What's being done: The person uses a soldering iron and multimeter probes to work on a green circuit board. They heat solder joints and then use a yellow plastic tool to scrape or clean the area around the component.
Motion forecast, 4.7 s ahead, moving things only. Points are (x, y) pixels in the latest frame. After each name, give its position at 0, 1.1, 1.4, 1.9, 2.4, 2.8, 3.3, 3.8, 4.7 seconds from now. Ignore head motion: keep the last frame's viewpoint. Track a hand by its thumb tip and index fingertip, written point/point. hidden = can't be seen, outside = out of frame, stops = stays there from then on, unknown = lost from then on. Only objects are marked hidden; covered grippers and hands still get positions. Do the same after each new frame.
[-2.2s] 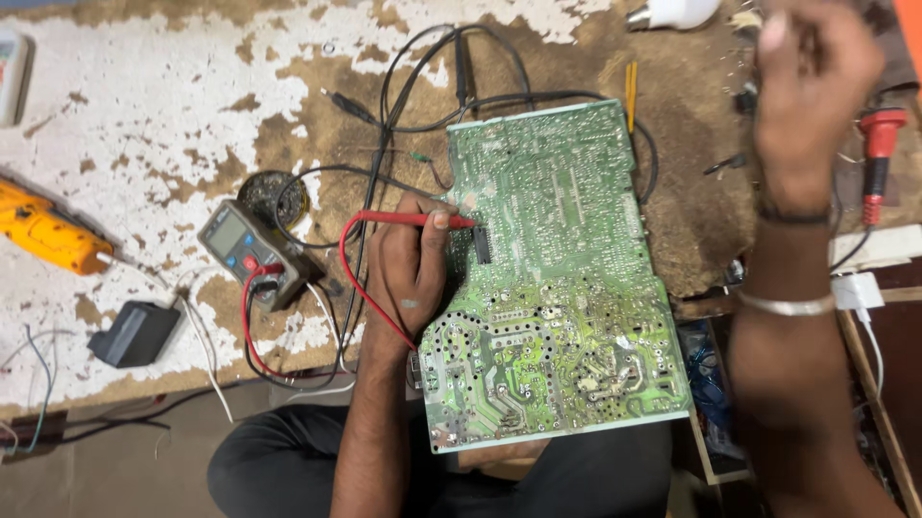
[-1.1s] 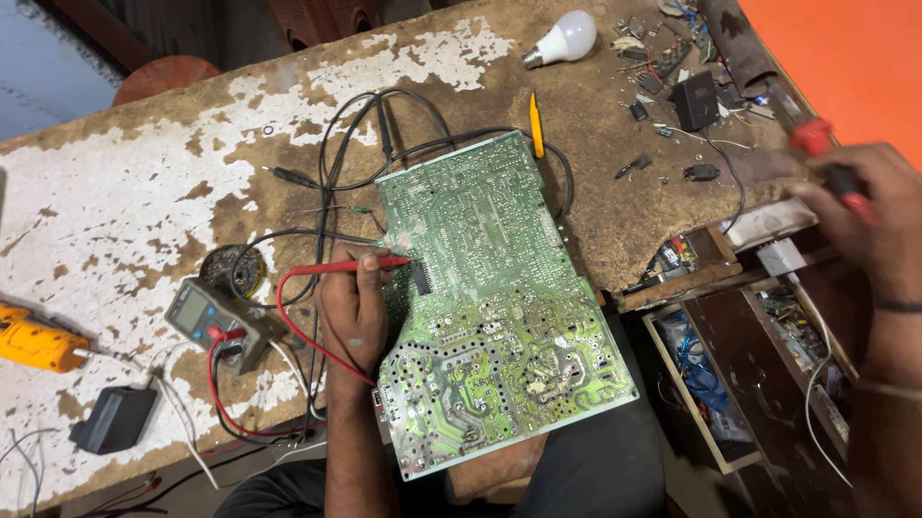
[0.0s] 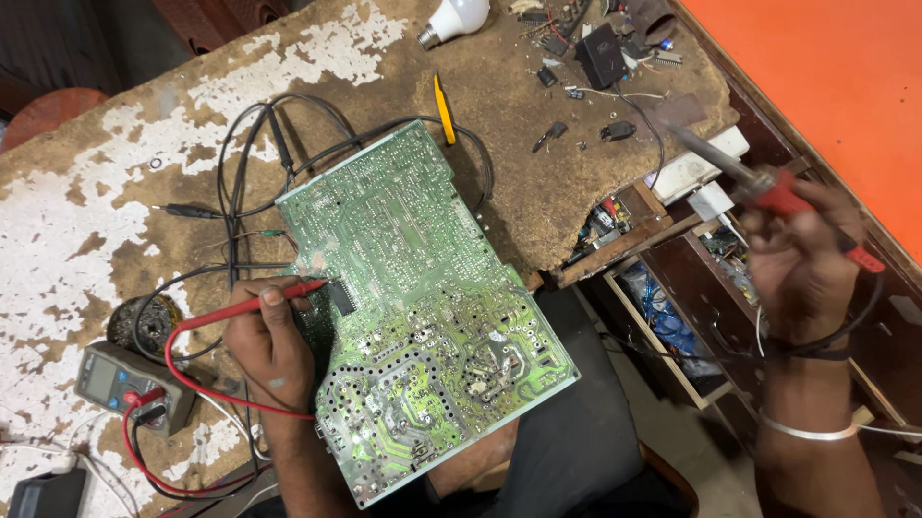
red and black soldering iron: (779, 197) (731, 169) (745, 162) (726, 147) (540, 251) (431, 272) (472, 267) (471, 267) (487, 256)
red multimeter probe: (259, 302) (269, 307) (266, 308) (263, 298) (275, 298) stops
left hand: (269, 284)/(290, 289) (275, 289)/(298, 291) (273, 288)/(295, 294) (273, 282)/(295, 284) (284, 285)/(306, 285) (291, 280)/(309, 286) stops
right hand: (806, 213)/(805, 187) (733, 178)/(733, 164) (732, 158)/(742, 148) (735, 159)/(738, 153) (583, 260)/(574, 231) (486, 299)/(483, 286) (526, 280)/(515, 255) (523, 283)/(513, 261) (528, 267)/(513, 246)

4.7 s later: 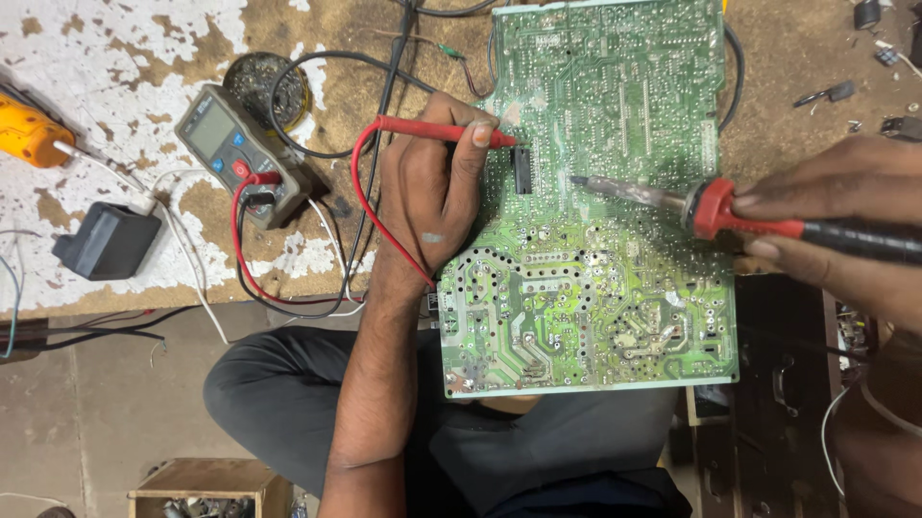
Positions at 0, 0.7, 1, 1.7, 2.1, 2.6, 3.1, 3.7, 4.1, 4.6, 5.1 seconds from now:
red and black soldering iron: (736, 217) (732, 215) (736, 223) (727, 223) (722, 225) (723, 231) (722, 238) (725, 238) (729, 243) (750, 249) outside
right hand: (741, 245)/(737, 211) (755, 249)/(739, 217) (754, 263)/(742, 232) (760, 266)/(741, 235) (743, 260)/(719, 226) (736, 269)/(715, 236) (751, 277)/(739, 245) (746, 278)/(727, 249) (736, 273)/(722, 245) (768, 296)/(756, 270) outside

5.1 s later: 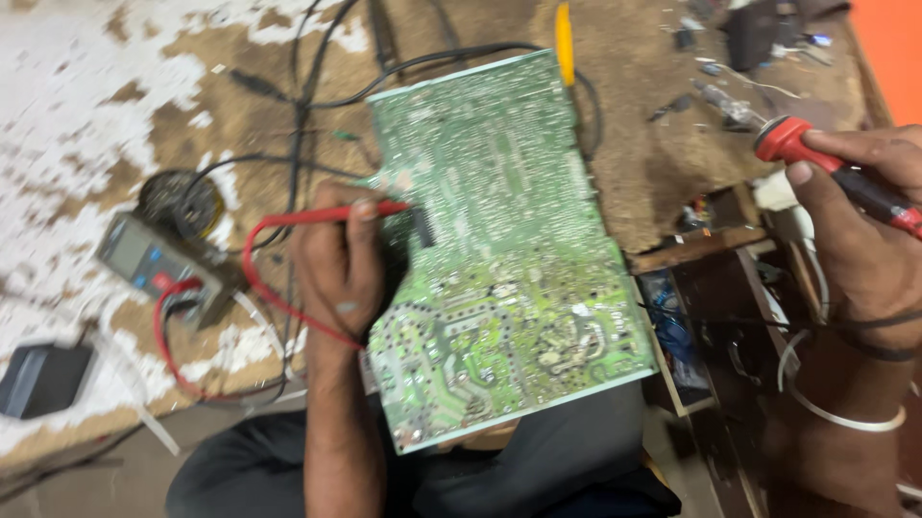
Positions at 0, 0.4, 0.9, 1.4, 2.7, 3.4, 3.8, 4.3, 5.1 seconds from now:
red and black soldering iron: (797, 148) outside (897, 169) (735, 199) (545, 222) (539, 223) (539, 224) (535, 235) (539, 240)
right hand: (798, 176)/(813, 156) (904, 199)/outside (874, 191)/(860, 178) (728, 220)/(724, 203) (550, 244)/(545, 211) (549, 248)/(544, 215) (551, 246)/(548, 215) (533, 252)/(532, 226) (534, 247)/(539, 230)

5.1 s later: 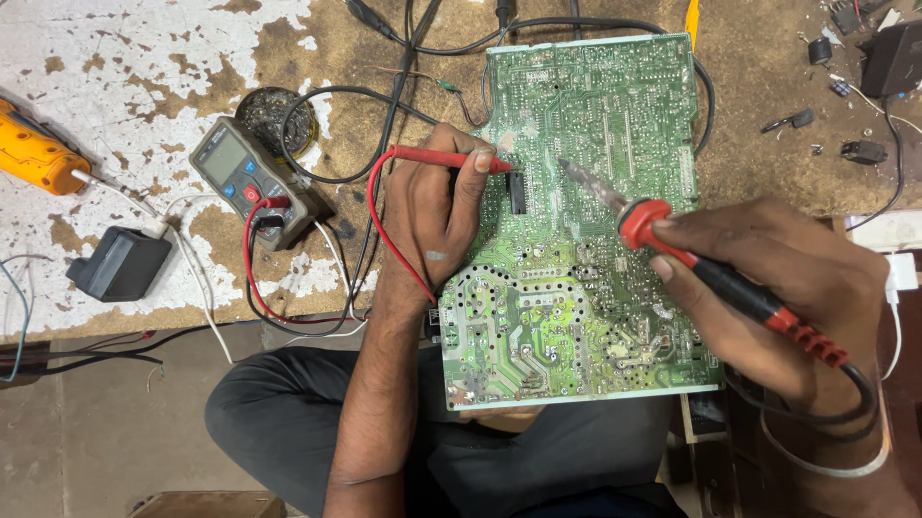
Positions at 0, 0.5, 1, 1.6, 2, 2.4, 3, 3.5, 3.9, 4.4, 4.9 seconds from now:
red and black soldering iron: (661, 239) (654, 237) (658, 234) (668, 234) (665, 241) (668, 241) (710, 228) (680, 230) (681, 233) (684, 256) (666, 245)
right hand: (652, 245)/(665, 228) (649, 253)/(664, 231) (653, 251)/(669, 228) (661, 249)/(680, 225) (665, 255)/(679, 230) (676, 264)/(687, 238) (709, 242)/(729, 217) (671, 232)/(686, 205) (678, 252)/(695, 225) (692, 272)/(699, 240) (668, 264)/(676, 232)

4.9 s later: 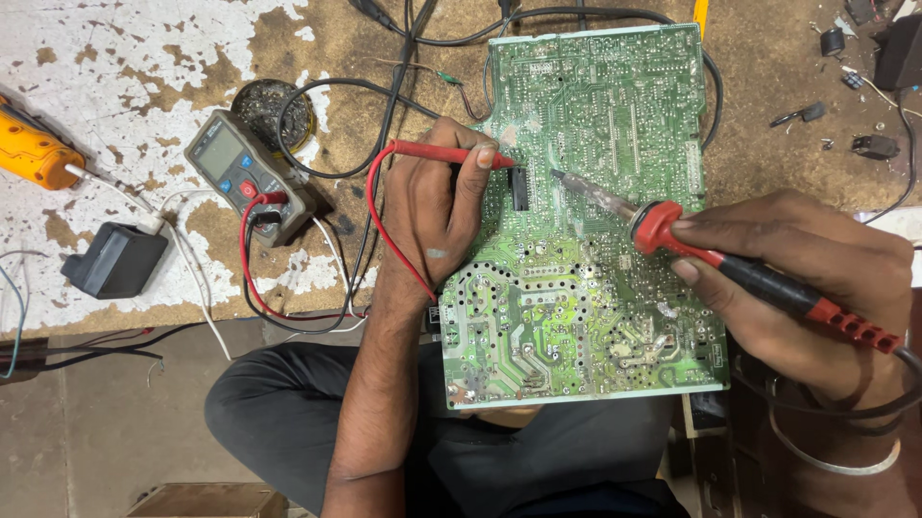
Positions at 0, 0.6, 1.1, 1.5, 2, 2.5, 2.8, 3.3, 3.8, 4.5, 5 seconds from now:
red and black soldering iron: (676, 240) (670, 241) (680, 241) (678, 241) (679, 247) (682, 247) (676, 253) (675, 252) (729, 241) (702, 231) (692, 243)
right hand: (677, 260)/(687, 227) (677, 260)/(686, 226) (685, 267)/(694, 228) (685, 262)/(693, 229) (693, 281)/(696, 243) (683, 268)/(699, 243) (684, 271)/(696, 246) (681, 276)/(691, 247) (712, 268)/(722, 253) (708, 257)/(715, 220) (699, 269)/(707, 237)

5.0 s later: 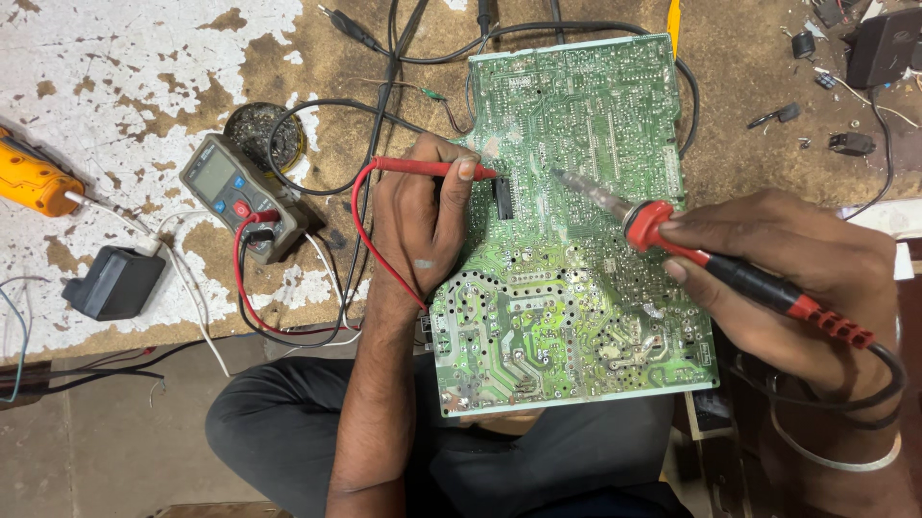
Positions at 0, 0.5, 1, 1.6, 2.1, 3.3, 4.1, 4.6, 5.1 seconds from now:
red and black soldering iron: (666, 239) (668, 238) (682, 237) (688, 249) (683, 245) (863, 245) outside outside (754, 277)
left hand: (464, 154)/(466, 170) (464, 153)/(466, 168) (464, 155)/(466, 170) (466, 156)/(466, 174) (465, 154)/(467, 170) (458, 160)/(461, 173) (453, 139)/(458, 154) (457, 148)/(462, 159) (461, 152)/(470, 163)
right hand: (674, 264)/(679, 233) (679, 264)/(685, 233) (689, 259)/(700, 224) (687, 267)/(698, 252) (685, 266)/(693, 230) (872, 243)/(866, 231) outside outside (773, 307)/(779, 277)

